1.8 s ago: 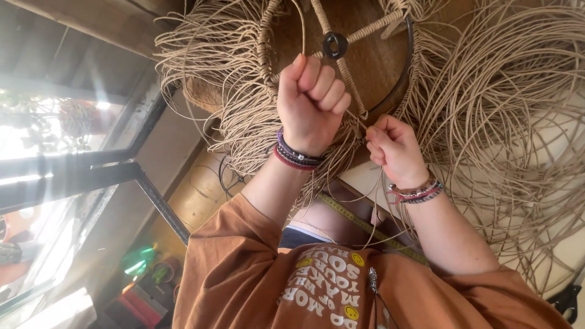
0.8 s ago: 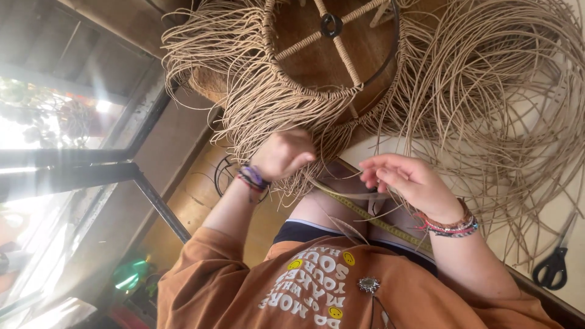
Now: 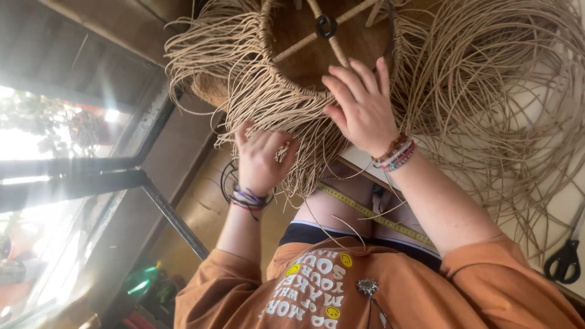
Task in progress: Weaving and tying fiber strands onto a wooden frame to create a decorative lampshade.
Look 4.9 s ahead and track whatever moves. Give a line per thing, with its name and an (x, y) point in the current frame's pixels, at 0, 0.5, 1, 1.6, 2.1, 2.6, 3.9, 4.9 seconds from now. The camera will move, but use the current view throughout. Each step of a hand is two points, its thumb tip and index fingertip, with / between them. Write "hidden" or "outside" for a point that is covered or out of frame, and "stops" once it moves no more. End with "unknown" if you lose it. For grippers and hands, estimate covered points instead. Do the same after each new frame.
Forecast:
lampshade frame with fiber fringe: (324, 38) (324, 38) (320, 35) (327, 22) (342, 24) (359, 25) (329, 40) (335, 23)
left hand: (297, 137)/(293, 142) (357, 46)/(332, 13) (350, 38)/(326, 16) (345, 20)/outside unknown
right hand: (321, 106)/(325, 80) (372, 126)/(384, 91) (409, 132)/(427, 102) (447, 159)/(476, 113) (447, 179)/(479, 120) (448, 184)/(480, 125) (357, 193)/(366, 137) (392, 116)/(388, 110)

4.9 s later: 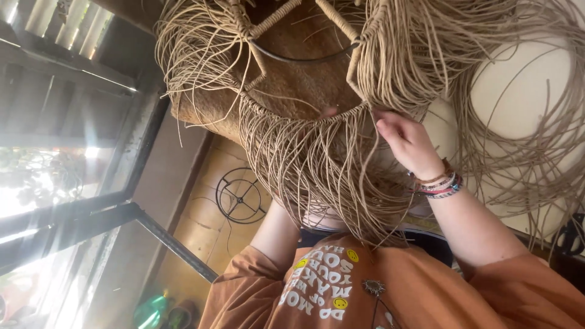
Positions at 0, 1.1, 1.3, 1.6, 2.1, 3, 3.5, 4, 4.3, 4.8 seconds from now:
lampshade frame with fiber fringe: (306, 37) (290, 60) (293, 55) stops
tan fiber strand: hidden hidden hidden hidden hidden (501, 189) (479, 220) (461, 235) (485, 264) (492, 253)
left hand: (269, 147)/(282, 131) (220, 181)/(217, 175) (200, 186)/(194, 175) (344, 224)/(318, 175) (317, 200)/(319, 176) (500, 194)/(494, 169) (404, 166)/(424, 172) (468, 241)/(478, 257) (483, 273)/(483, 286) (438, 264)/(431, 270)
right hand: (378, 121)/(374, 115) (359, 148)/(358, 119) (361, 165)/(366, 132) (330, 211)/(320, 177) (406, 193)/(410, 166) (496, 195)/(492, 193) (584, 225)/outside (459, 258)/(449, 265) (507, 250)/(469, 222) (557, 218)/(531, 203)

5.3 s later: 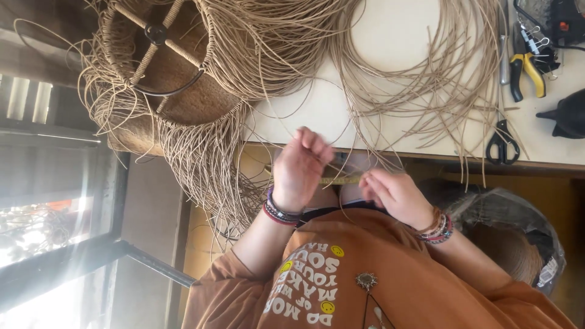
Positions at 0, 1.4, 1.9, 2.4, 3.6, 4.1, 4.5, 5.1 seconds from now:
tan fiber strand: (346, 170) (353, 177) (373, 166) (348, 173) (352, 153) (342, 152) (284, 160) (169, 75)
left hand: (297, 133)/(312, 150) (335, 156)/(358, 160) (373, 184)/(394, 151) (253, 186)/(274, 171) (295, 159)/(299, 159) (266, 178)/(279, 170) (235, 208)/(234, 208) (197, 113)/(175, 91)
right hand: (369, 177)/(361, 183) (374, 186)/(365, 190) (389, 177)/(394, 185) (428, 176)/(421, 172) (411, 157)/(409, 156) (401, 138)/(392, 138) (324, 127)/(318, 129) (190, 69)/(187, 72)

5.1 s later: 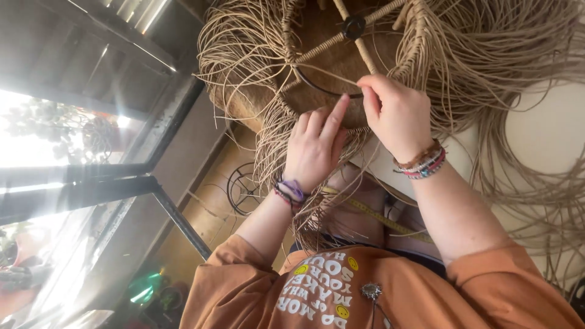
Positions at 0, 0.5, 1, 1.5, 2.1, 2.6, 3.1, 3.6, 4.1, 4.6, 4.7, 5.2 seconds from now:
tan fiber strand: (343, 80) (372, 95) (374, 108) (360, 113) (362, 111) (363, 119) (359, 111) (353, 108) (347, 119) (348, 79) (347, 73) (350, 80)
left hand: (345, 130)/(345, 102) (350, 119)/(340, 102) (369, 123)/(371, 122) (345, 80)/(352, 56) (361, 133)/(364, 111) (334, 153)/(329, 115) (333, 93)/(339, 125) (288, 75)/(347, 68) (339, 132)/(341, 89) (323, 63)/(326, 98) (318, 48)/(320, 84) (301, 35)/(307, 70)
right hand: (366, 84)/(361, 84) (369, 95)/(369, 81) (376, 134)/(372, 130) (370, 123)/(364, 123) (373, 126)/(362, 123) (368, 125)/(359, 123) (364, 124)/(355, 127) (378, 116)/(367, 128) (372, 119)/(364, 131) (372, 114)/(368, 116) (373, 115)/(372, 120) (367, 124)/(369, 130)

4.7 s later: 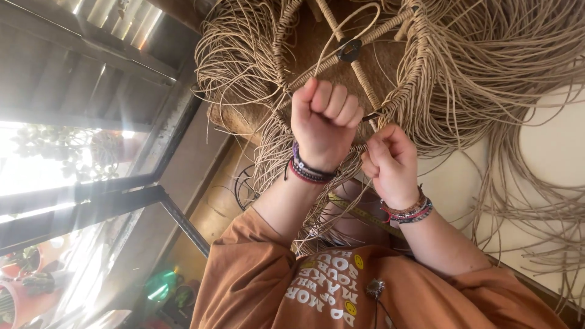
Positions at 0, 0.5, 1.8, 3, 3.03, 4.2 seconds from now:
tan fiber strand: (343, 101) (347, 104) (354, 144) (342, 131) (341, 129) hidden
left hand: (310, 81)/(314, 115) (292, 66)/(300, 99) (316, 152)/(335, 145) (351, 127)/(357, 123) (352, 127)/(354, 120) (253, 112)/(249, 99)
right hand: (373, 139)/(372, 145) (368, 144)/(370, 150) (356, 155)/(355, 167) (366, 123)/(364, 109) (364, 125)/(364, 110) (364, 128)/(365, 116)

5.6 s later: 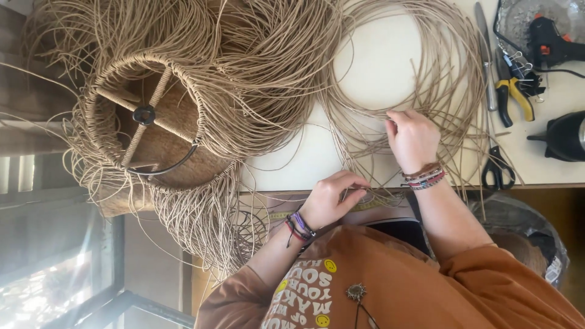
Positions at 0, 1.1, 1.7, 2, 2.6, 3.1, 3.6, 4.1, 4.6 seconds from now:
tan fiber strand: (375, 183) (343, 208) (326, 219) (342, 222) (325, 212) (303, 217) (306, 215) (304, 214) (304, 220)
left hand: (366, 190)/(369, 183) (308, 200)/(323, 221) (288, 184)/(304, 184) (334, 231)/(338, 237) (321, 223)/(327, 229) (282, 201)/(298, 194) (301, 213)/(299, 201) (304, 213)/(302, 206) (288, 205)/(295, 199)
right hand: (386, 121)/(387, 114) (376, 175)/(359, 183) (339, 207)/(341, 226) (363, 174)/(362, 194) (342, 194)/(324, 195) (325, 228)/(320, 239) (333, 224)/(319, 226) (326, 223)/(312, 225) (322, 229)/(311, 237)

